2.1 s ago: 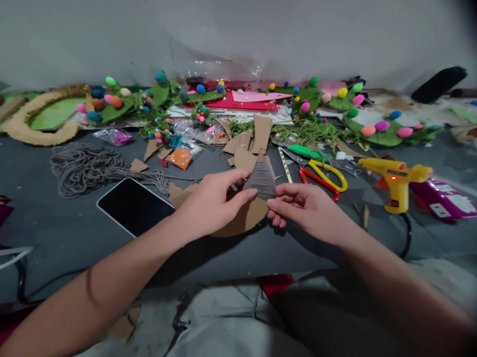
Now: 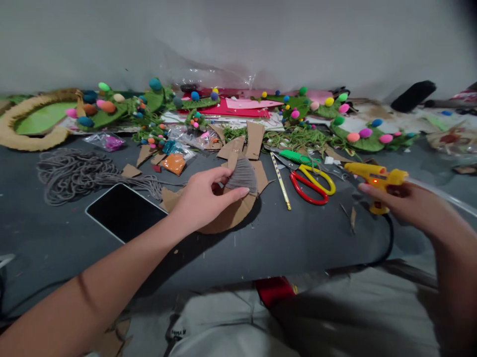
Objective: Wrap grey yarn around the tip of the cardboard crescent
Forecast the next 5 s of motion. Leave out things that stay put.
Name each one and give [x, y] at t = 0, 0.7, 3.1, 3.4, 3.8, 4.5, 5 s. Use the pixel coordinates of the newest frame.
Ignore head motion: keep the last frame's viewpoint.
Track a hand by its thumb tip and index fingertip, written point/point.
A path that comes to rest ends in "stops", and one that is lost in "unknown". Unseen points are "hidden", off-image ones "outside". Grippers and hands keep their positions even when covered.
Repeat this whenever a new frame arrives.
cardboard crescent with yarn-wrapped tip: [231, 205] [235, 205] [232, 204] [232, 204] [233, 204] [244, 215] [243, 216]
yellow hot glue gun: [378, 181] [321, 216] [397, 176] [386, 180] [382, 182] [371, 188] [371, 188]
left hand: [250, 190]/[241, 183] [250, 190]/[241, 181] [249, 187]/[238, 181] [247, 188]/[238, 180] [249, 188]/[239, 182] [260, 203]/[250, 194] [259, 202]/[246, 195]
right hand: [362, 186]/[382, 197] [291, 223]/[287, 217] [372, 176]/[382, 195] [366, 178]/[375, 193] unknown

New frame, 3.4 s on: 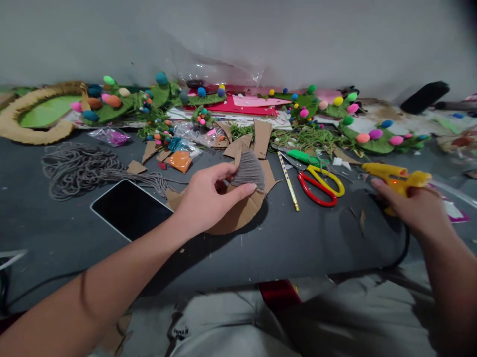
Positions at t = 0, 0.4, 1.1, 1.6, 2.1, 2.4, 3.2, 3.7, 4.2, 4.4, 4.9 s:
cardboard crescent with yarn-wrapped tip: [240, 203] [241, 203] [252, 215] stops
yellow hot glue gun: [397, 182] [395, 184] [389, 190] stops
left hand: [257, 187]/[246, 179] [258, 188]/[247, 181] [270, 203]/[258, 193] [268, 202]/[254, 195] [268, 202]/[256, 193] stops

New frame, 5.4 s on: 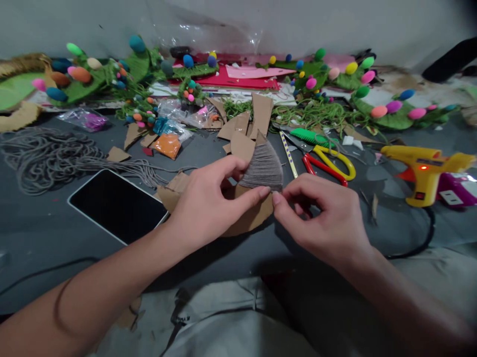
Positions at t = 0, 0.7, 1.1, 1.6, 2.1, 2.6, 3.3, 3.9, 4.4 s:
right hand: [274, 200]/[285, 210] [277, 199]/[294, 216] [280, 199]/[298, 217] [275, 195]/[295, 210] [276, 196]/[297, 209] [278, 195]/[297, 208] [290, 182]/[311, 206] [274, 193]/[285, 204] [275, 193]/[285, 204]

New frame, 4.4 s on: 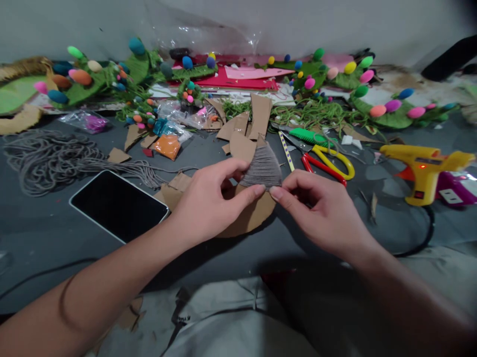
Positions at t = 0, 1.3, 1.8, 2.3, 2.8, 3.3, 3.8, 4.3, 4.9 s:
cardboard crescent with yarn-wrapped tip: [252, 204] [239, 196] [238, 192] [237, 193] [243, 204] [249, 219] [199, 180] [275, 117] [290, 141]
short piece of grey yarn: hidden [360, 140] [360, 140] [362, 130] [306, 173] [287, 159] [244, 211] stops
long strand of grey yarn: [143, 173] [143, 173] [143, 173] [143, 173] [143, 173] [143, 173] [143, 173] [143, 173] [190, 169]
left hand: [266, 189]/[258, 176] [258, 181]/[248, 168] [253, 177]/[242, 165] [252, 179]/[243, 164] [257, 185]/[252, 169] [265, 198]/[257, 191] [208, 153]/[221, 145] [233, 123]/[230, 127] [183, 165]/[184, 168]
right hand: [273, 192]/[284, 204] [346, 147]/[346, 154] [354, 142]/[348, 138] [360, 127]/[363, 133] [321, 177]/[314, 172] [315, 143]/[314, 135] [387, 113]/[383, 107] [279, 173]/[274, 159] [303, 144]/[305, 126]

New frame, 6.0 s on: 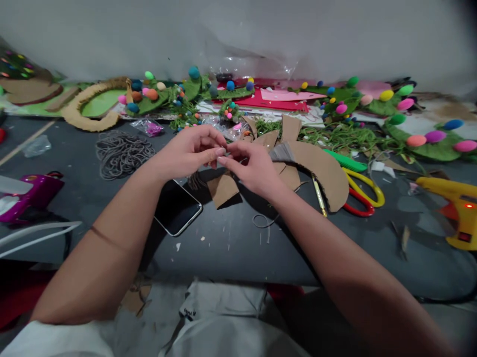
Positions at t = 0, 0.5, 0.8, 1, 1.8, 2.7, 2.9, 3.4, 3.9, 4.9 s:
long strand of grey yarn: [219, 159] [203, 156] [208, 173] [213, 172] [218, 169] [224, 170] [221, 162] [220, 175] [219, 173] [262, 163]
left hand: [227, 155]/[227, 147] [179, 158]/[177, 160] [169, 156]/[170, 156] [167, 155]/[169, 156] [171, 163]/[170, 157] stops
right hand: [218, 159]/[218, 158] [229, 153]/[240, 164] [290, 114]/[276, 142] [267, 149]/[266, 157] [264, 165]/[272, 168] unknown

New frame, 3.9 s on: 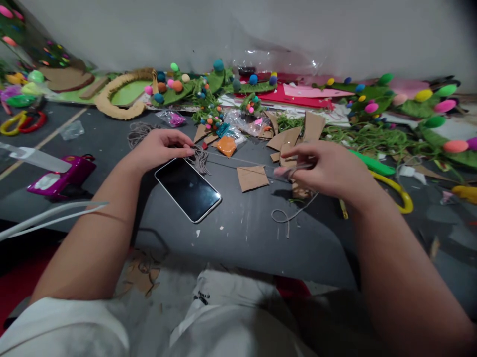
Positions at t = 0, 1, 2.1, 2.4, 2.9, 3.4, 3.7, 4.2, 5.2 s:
long strand of grey yarn: [242, 164] [286, 157] [287, 157] [277, 185] [388, 183] outside outside [422, 203] [419, 189]
left hand: [195, 154]/[193, 146] [194, 155]/[193, 146] [192, 156]/[191, 145] [198, 143]/[200, 135] [313, 159]/[309, 169] [251, 97]/[253, 120] [267, 105]/[272, 129] [311, 158]/[301, 178] [309, 176]/[297, 186]
right hand: [285, 166]/[285, 163] [281, 139]/[270, 146] [276, 136]/[274, 158] [269, 178]/[272, 188] [352, 173]/[339, 179] outside/[465, 153] [469, 194]/[458, 171] [421, 186]/[405, 162] unknown

